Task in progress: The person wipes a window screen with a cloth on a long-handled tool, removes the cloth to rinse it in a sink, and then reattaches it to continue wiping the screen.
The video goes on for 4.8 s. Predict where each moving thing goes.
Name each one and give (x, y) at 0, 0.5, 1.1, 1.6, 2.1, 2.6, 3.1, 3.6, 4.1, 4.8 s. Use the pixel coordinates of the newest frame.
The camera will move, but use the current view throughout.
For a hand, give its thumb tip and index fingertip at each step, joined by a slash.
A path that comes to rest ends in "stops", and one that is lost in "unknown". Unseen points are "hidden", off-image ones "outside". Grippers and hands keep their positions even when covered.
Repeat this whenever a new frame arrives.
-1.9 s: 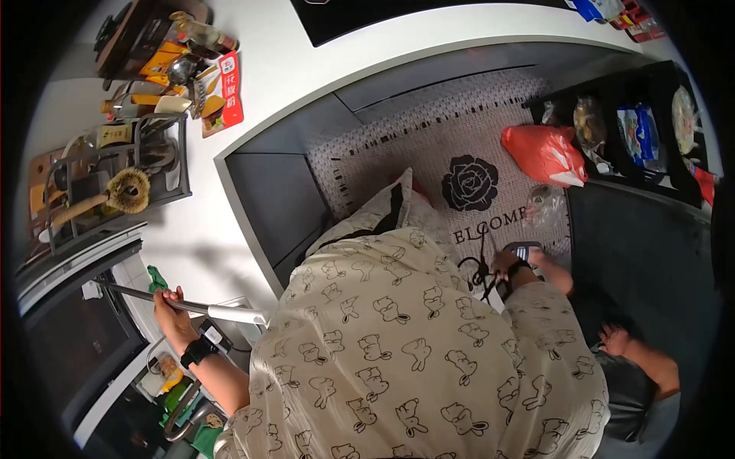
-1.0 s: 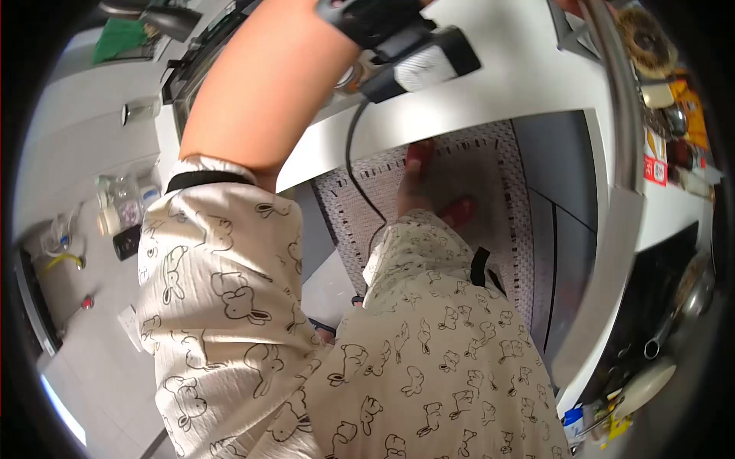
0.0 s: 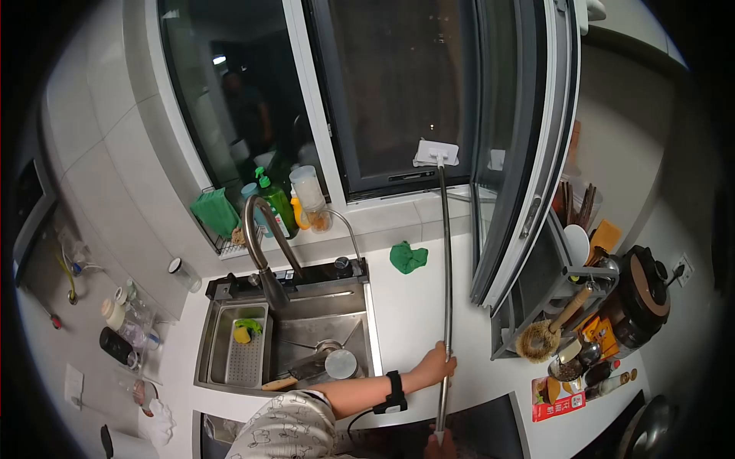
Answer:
long-handled flat mop: (448, 310) (432, 281) (384, 285) (399, 280) (404, 210) (410, 286) (419, 218) (420, 269) (430, 305) (430, 91)
white wiping cloth: (420, 162) (402, 115) (392, 136) (357, 121) (372, 54) (372, 138) (366, 69) (383, 109) (391, 172) outside
left hand: (456, 358)/(447, 356) (436, 341)/(425, 336) (391, 316)/(383, 309) (408, 317)/(398, 312) (413, 240)/(406, 238) (423, 323)/(416, 321) (425, 252)/(418, 248) (427, 301)/(420, 298) (439, 330)/(431, 330) (438, 109)/(425, 98)
right hand: (435, 438)/(434, 438) (411, 429)/(407, 428) (382, 431)/(380, 441) (399, 427)/(402, 436) (414, 369)/(414, 378) (417, 432)/(428, 429) (416, 378)/(416, 386) (414, 412)/(421, 414) (424, 442)/(426, 445) (434, 241)/(421, 263)

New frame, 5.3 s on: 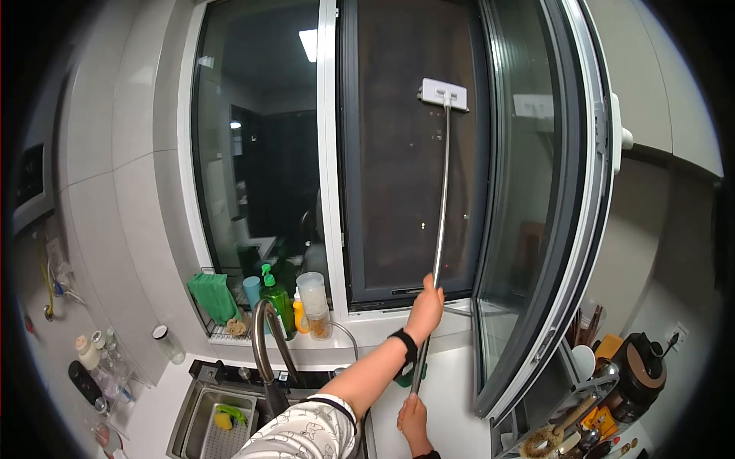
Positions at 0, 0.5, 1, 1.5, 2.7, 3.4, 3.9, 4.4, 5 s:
long-handled flat mop: (439, 258) (449, 170) (448, 281) (431, 422) outside outside outside outside (174, 457)
white wiping cloth: (436, 101) (408, 40) (428, 102) (423, 280) (416, 382) (303, 426) (275, 409) (247, 408) (211, 386)
left hand: (440, 289)/(431, 277) (456, 183)/(446, 178) (453, 310)/(442, 301) (434, 432)/(424, 426) outside unknown
right hand: (413, 394)/(404, 409) (435, 300)/(424, 323) (422, 425)/(413, 442) outside (393, 453)/(385, 444) (322, 431)/(317, 435) (288, 431)/(286, 438) (258, 424)/(255, 430) outside

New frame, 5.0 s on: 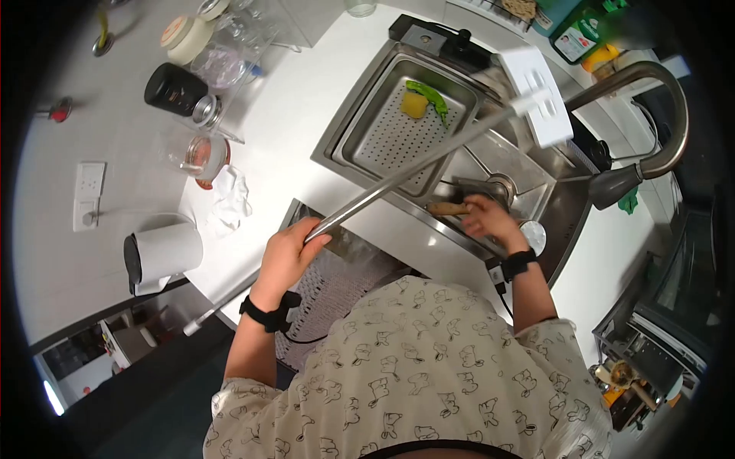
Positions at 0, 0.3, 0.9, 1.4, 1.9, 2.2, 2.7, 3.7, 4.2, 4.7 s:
long-handled flat mop: (362, 201) (322, 173) (316, 175) (361, 216) (357, 239) (349, 244) (344, 243) (326, 179) (288, 176) (260, 174)
white wiping cloth: (501, 86) (479, 54) (449, 49) (455, 93) (487, 174) (475, 162) (479, 186) (471, 179) (471, 179) hidden
cleaver with wooden handle: (465, 204) (471, 205) (424, 159) (401, 128) stops
clear jar with orange label and silver lid: (531, 238) (531, 238) (531, 238) (531, 238) (531, 238) (531, 238) (531, 238) (561, 223) hidden hidden
left hand: (330, 239)/(322, 229) (296, 227)/(291, 224) (282, 242)/(280, 244) (319, 275)/(314, 273) (323, 274)/(314, 266) (327, 270)/(316, 259) (332, 261)/(322, 253) (309, 208)/(299, 212) unknown
right hand: (467, 206)/(465, 203) (457, 197)/(457, 200) (427, 198)/(427, 191) (400, 162)/(402, 154) (522, 181)/(519, 145) (512, 193)/(502, 158) (509, 195)/(503, 165) (569, 242)/(593, 206) unknown

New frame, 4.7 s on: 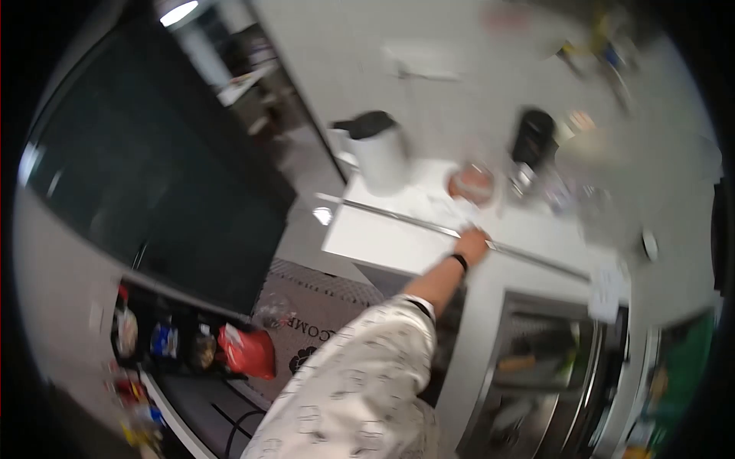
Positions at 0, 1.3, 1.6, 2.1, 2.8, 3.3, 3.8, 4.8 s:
white wiping cloth: hidden (516, 433) (502, 458) (500, 457) (494, 453) outside outside (492, 457)
left hand: (481, 240)/(480, 238) (513, 437)/(506, 431) outside (507, 452)/(505, 454) (505, 451)/(499, 458) outside (505, 457)/outside (506, 456)/(499, 456)
right hand: (563, 455)/(583, 448) (552, 458)/(572, 448) outside/(503, 456) (500, 457)/(506, 452) outside/(497, 453) outside/(499, 455) outside/(500, 458) outside

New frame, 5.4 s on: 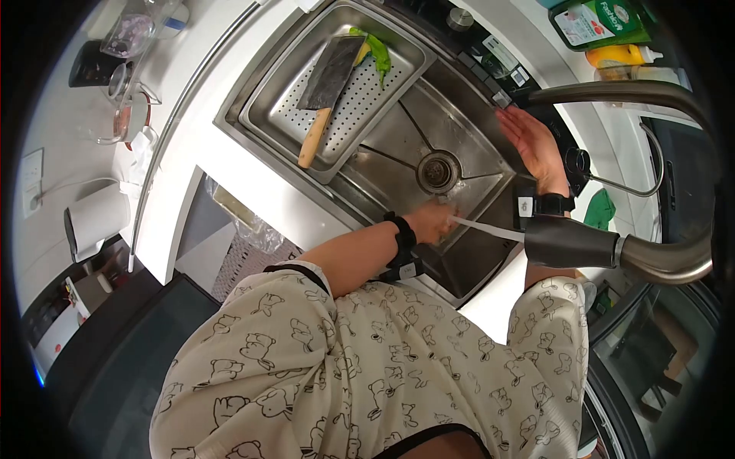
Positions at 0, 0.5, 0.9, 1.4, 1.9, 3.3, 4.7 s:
long-handled flat mop: (168, 123) (168, 123) (168, 123) (168, 123) (168, 123) (168, 123) (140, 178)
white wiping cloth: (446, 212) (446, 220) (445, 205) (442, 203) (440, 225) (222, 313) (135, 184)
left hand: (453, 195)/(454, 207) (450, 201)/(455, 205) (448, 199)/(452, 199) (435, 167)/(449, 185) (434, 198)/(435, 185) (222, 186)/(225, 175) (205, 170)/(196, 139)
right hand: (523, 119)/(510, 110) (511, 113)/(506, 110) (508, 112)/(505, 109) (471, 178)/(472, 173) (492, 211)/(489, 210) (393, 191)/(394, 178) (149, 150)/(142, 144)

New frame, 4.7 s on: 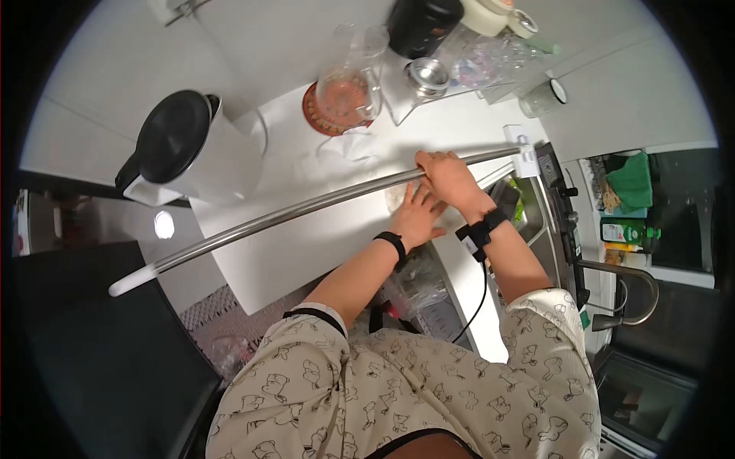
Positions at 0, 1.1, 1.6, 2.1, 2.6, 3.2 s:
long-handled flat mop: (373, 186) (653, 258) (616, 231) (598, 214) (596, 217) (588, 202)
white wiping cloth: (402, 197) (442, 241) (442, 241) (442, 241) (419, 219) (442, 226)
left hand: (442, 233)/(445, 202) (400, 257)/(409, 224) (382, 250)/(388, 225) unknown

